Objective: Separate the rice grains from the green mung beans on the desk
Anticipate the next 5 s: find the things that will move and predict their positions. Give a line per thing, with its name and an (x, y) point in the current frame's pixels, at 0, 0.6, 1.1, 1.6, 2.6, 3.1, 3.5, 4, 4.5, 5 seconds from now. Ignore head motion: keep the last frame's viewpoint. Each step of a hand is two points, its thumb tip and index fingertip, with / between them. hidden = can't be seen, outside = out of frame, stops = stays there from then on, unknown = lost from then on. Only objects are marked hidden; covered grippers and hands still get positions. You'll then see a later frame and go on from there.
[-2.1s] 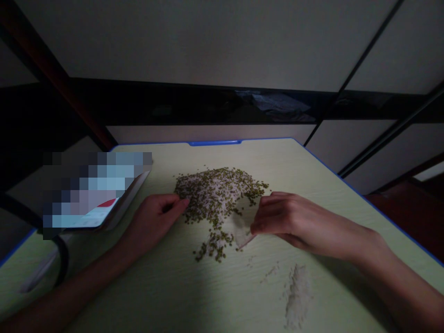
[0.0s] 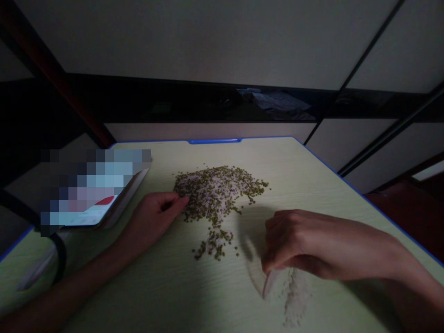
clear pink-patterned triangle ruler: (271, 277) (252, 238) (252, 233) (258, 228) (251, 226) (250, 239) (251, 227) (256, 221) (256, 219) (242, 219)
right hand: (280, 266)/(269, 292) (263, 234)/(242, 238) (261, 229)/(241, 232) (266, 224)/(244, 225) (261, 224)/(237, 227) (265, 233)/(239, 240) (259, 225)/(238, 229) (260, 220)/(242, 217) (257, 217)/(242, 212) (248, 217)/(228, 215)

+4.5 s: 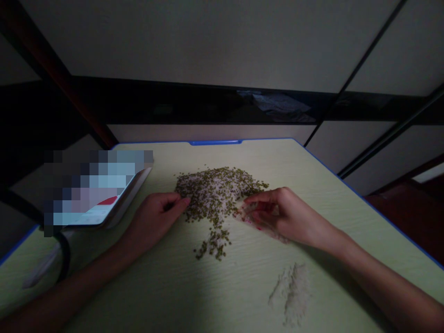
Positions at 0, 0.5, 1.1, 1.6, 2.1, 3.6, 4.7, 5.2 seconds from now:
clear pink-patterned triangle ruler: (257, 220) (243, 219) (245, 226) (246, 234) (242, 226) (248, 241) (253, 270) (246, 246)
right hand: (258, 218)/(243, 213) (249, 217)/(229, 216) (251, 224)/(234, 226) (251, 229)/(234, 235) (251, 223)/(230, 224) (255, 236)/(237, 248) (261, 262)/(249, 289) (258, 240)/(236, 250)

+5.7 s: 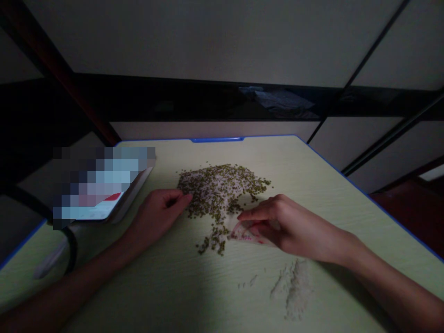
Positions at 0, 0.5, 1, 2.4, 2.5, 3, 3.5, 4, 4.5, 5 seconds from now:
clear pink-patterned triangle ruler: (250, 233) (254, 226) (245, 223) (244, 229) (244, 232) (241, 236) (243, 230) (244, 229) (243, 225) (243, 224)
right hand: (264, 231)/(242, 240) (264, 224)/(245, 229) (254, 222)/(234, 223) (255, 225)/(233, 233) (255, 228)/(233, 233) (258, 233)/(233, 240) (253, 229)/(237, 234) (254, 228)/(235, 232) (253, 226)/(235, 229) (254, 226)/(238, 231)

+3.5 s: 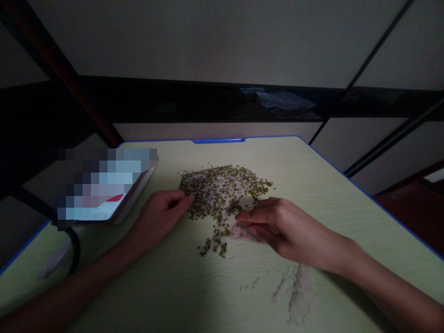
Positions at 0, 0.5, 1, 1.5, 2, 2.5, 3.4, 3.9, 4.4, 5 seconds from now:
clear pink-patterned triangle ruler: (246, 231) (247, 230) (246, 227) (245, 226) (243, 230) (242, 237) (239, 252) (259, 279) (248, 233) (239, 242)
right hand: (256, 231)/(239, 235) (257, 229)/(237, 234) (255, 228)/(237, 230) (256, 228)/(240, 233) (253, 229)/(232, 232) (256, 231)/(232, 241) (256, 242)/(231, 263) (265, 268)/(252, 294) (256, 229)/(241, 228) (246, 238)/(231, 252)

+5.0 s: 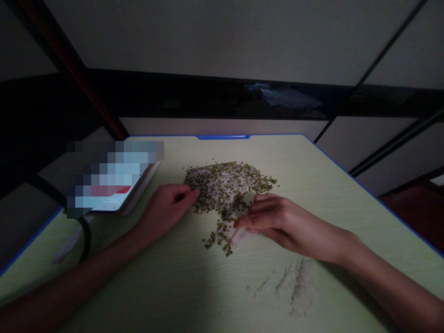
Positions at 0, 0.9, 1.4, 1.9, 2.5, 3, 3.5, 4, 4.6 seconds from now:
clear pink-patterned triangle ruler: (243, 235) (240, 253) (246, 246) (249, 238) (250, 232) (249, 230) stops
right hand: (250, 231)/(236, 244) (252, 249)/(236, 261) (258, 241)/(239, 249) (262, 235)/(242, 241) (261, 230)/(238, 228) (258, 228)/(239, 227) (260, 226)/(241, 224) (255, 226)/(242, 228) (258, 226)/(242, 224)

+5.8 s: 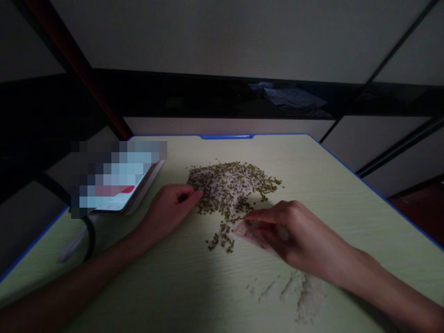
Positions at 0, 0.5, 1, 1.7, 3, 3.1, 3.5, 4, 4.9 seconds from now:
clear pink-patterned triangle ruler: (253, 233) (255, 232) (258, 233) (254, 243) (257, 240) (257, 238) (256, 237) (260, 233) (263, 232)
right hand: (263, 233)/(247, 235) (261, 230)/(247, 232) (261, 228)/(247, 225) (268, 243)/(248, 251) (270, 237)/(256, 249) (268, 236)/(252, 244) (265, 234)/(245, 232) (263, 228)/(250, 229) (264, 225)/(247, 221)

